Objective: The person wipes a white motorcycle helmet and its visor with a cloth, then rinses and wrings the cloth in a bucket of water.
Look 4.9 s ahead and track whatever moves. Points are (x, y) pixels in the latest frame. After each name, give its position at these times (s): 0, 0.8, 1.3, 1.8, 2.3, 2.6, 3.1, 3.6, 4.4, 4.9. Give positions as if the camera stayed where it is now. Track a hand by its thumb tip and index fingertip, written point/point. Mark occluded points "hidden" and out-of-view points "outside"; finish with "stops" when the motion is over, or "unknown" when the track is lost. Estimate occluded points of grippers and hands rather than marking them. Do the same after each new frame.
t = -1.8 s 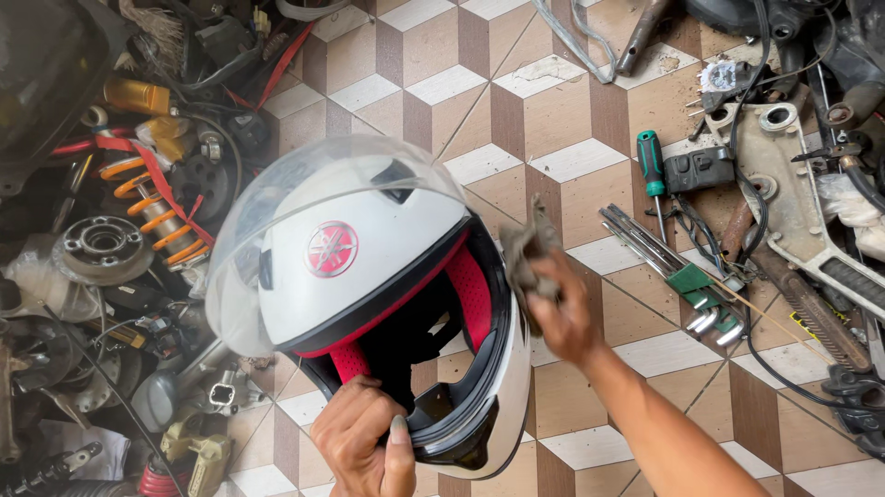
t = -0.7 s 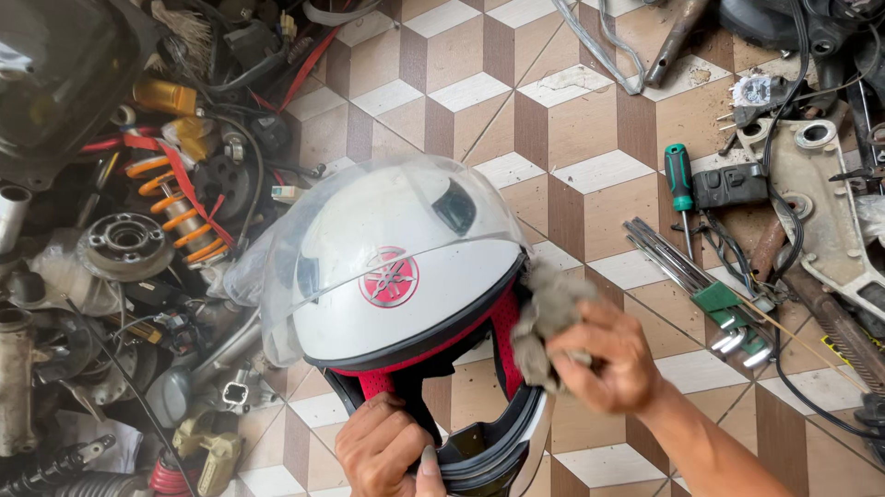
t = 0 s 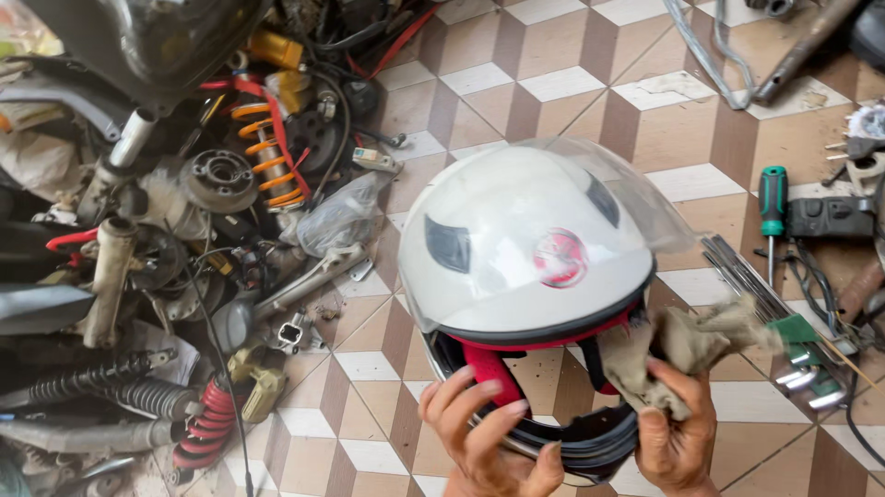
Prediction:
white motorcycle helmet with clear visor: (532, 297) (544, 265) (520, 252) (516, 270) (542, 284) (559, 290) (495, 244) (506, 189) (457, 236) (523, 208)
grey-green cloth: (671, 352) (479, 367) outside (723, 251) (727, 190) (688, 358) (698, 414) (711, 415) (587, 205) (664, 330)
left hand: (530, 412)/(505, 399) (451, 392)/(496, 349) (442, 380)/(485, 344) (420, 363)/(465, 336) (436, 360)/(481, 335) (440, 365)/(483, 337) (410, 303)/(461, 298) (416, 253)/(437, 245) (446, 300)/(429, 282) (387, 258)/(346, 216)
right hand: (654, 406)/(657, 374) (433, 442)/(438, 405) outside (697, 309)/(701, 280) (703, 231)/(707, 204) (739, 337)/(710, 327) (703, 444)/(704, 441) (731, 400)/(724, 369) (607, 250)/(586, 238) (698, 309)/(670, 293)

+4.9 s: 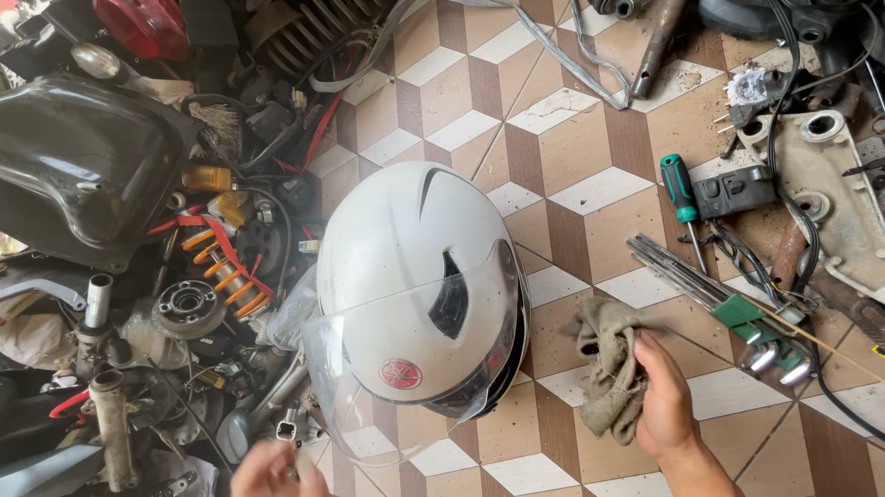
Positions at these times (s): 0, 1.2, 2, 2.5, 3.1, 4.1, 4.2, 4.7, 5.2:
white motorcycle helmet with clear visor: (419, 295) (419, 295) (419, 295) (411, 287) (362, 270) (264, 389) (262, 397) (176, 462) (165, 466)
grey-green cloth: (610, 366) outside outside outside (690, 332) (564, 417) (449, 487) (642, 229) outside
left hand: (296, 384)/(247, 357) outside/(605, 487) outside (517, 398)/(484, 364) (472, 374)/(433, 379) (295, 406)/(229, 446) (301, 412)/(230, 460) outside outside
right hand: (635, 338)/(607, 326) outside outside outside/(874, 491) (668, 382)/(661, 353) (559, 480)/(544, 458) outside (635, 244)/(630, 219) outside

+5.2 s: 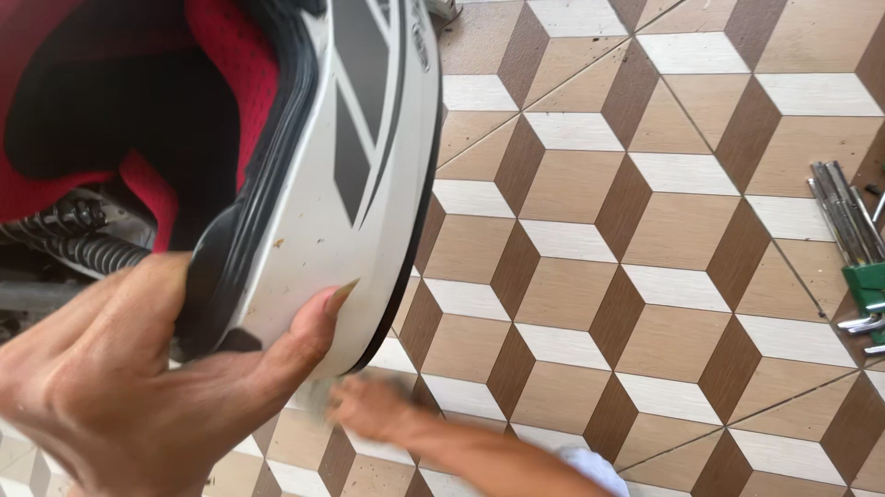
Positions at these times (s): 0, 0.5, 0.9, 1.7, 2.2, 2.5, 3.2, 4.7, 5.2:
white motorcycle helmet with clear visor: (228, 145) (154, 120) (143, 137) (120, 174) (76, 293) (77, 254) (594, 105) outside outside
grey-green cloth: (318, 398) (871, 70) outside (727, 165) (312, 477) (506, 307) (637, 456) hidden outside
left hand: (306, 306)/(183, 344) (267, 352)/(205, 332) unknown
right hand: (343, 409)/(341, 407) outside (582, 55)/(571, 36) (732, 166)/(731, 148) (313, 438)/(305, 431) (521, 304)/(518, 288) (678, 475)/(680, 454) outside outside

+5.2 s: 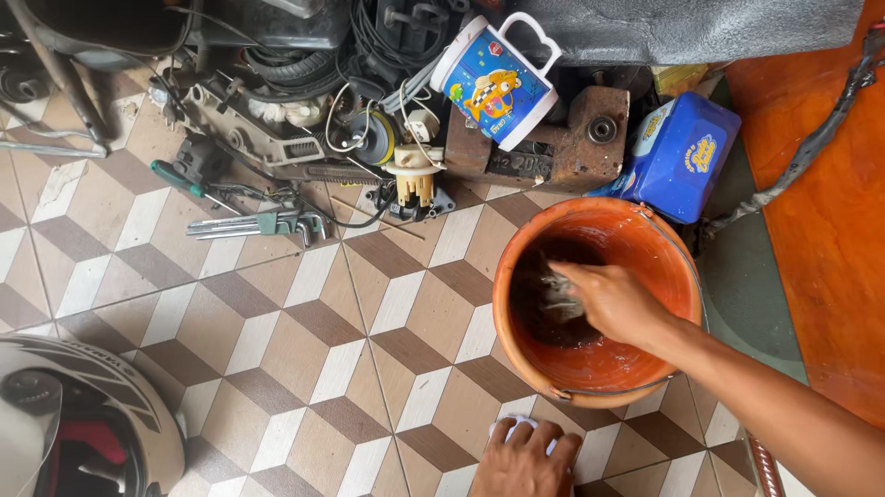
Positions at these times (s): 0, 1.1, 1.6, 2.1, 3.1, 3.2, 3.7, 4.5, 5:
grey-green cloth: (559, 295) (516, 279) (528, 291) (543, 270) (580, 315) (574, 315) (574, 305) (594, 335) (569, 346)
left hand: (562, 472)/(571, 438) (514, 437)/(504, 430) (523, 434)/(519, 429) (587, 423)/(580, 413) (597, 292)/(609, 307) (602, 316)/(602, 312) (585, 326)/(594, 329) (569, 287)/(594, 312) (568, 347)/(608, 361)
right hand: (572, 290)/(556, 265) (515, 286)/(514, 256) (526, 303)/(522, 269) (533, 288)/(531, 281) (570, 265)/(570, 238) (582, 252)/(565, 242) (585, 257)/(560, 275) (623, 319)/(604, 315) (627, 281)/(534, 285)

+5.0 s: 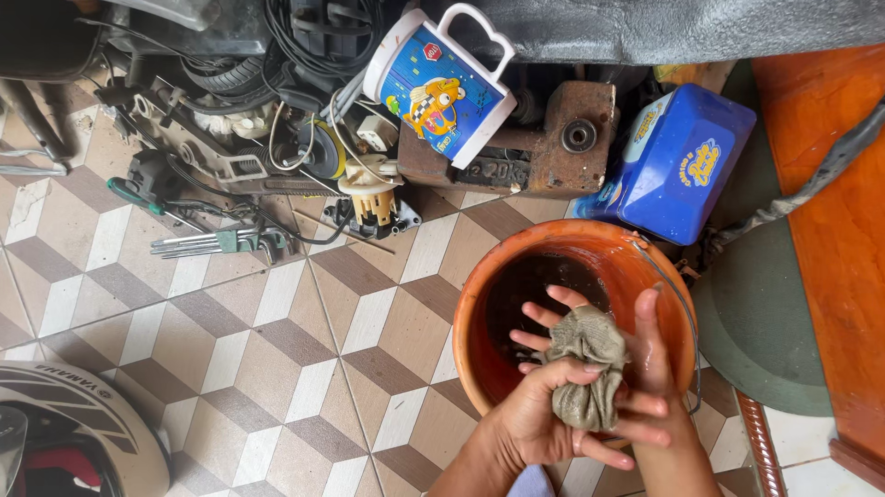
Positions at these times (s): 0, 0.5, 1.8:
grey-green cloth: (588, 366) (577, 383) (570, 316)
left hand: (587, 368)/(634, 384) (606, 387)/(603, 395) (568, 352)/(553, 342)
right hand: (660, 293)/(550, 293) (561, 332)/(572, 348) (563, 272)/(559, 300)

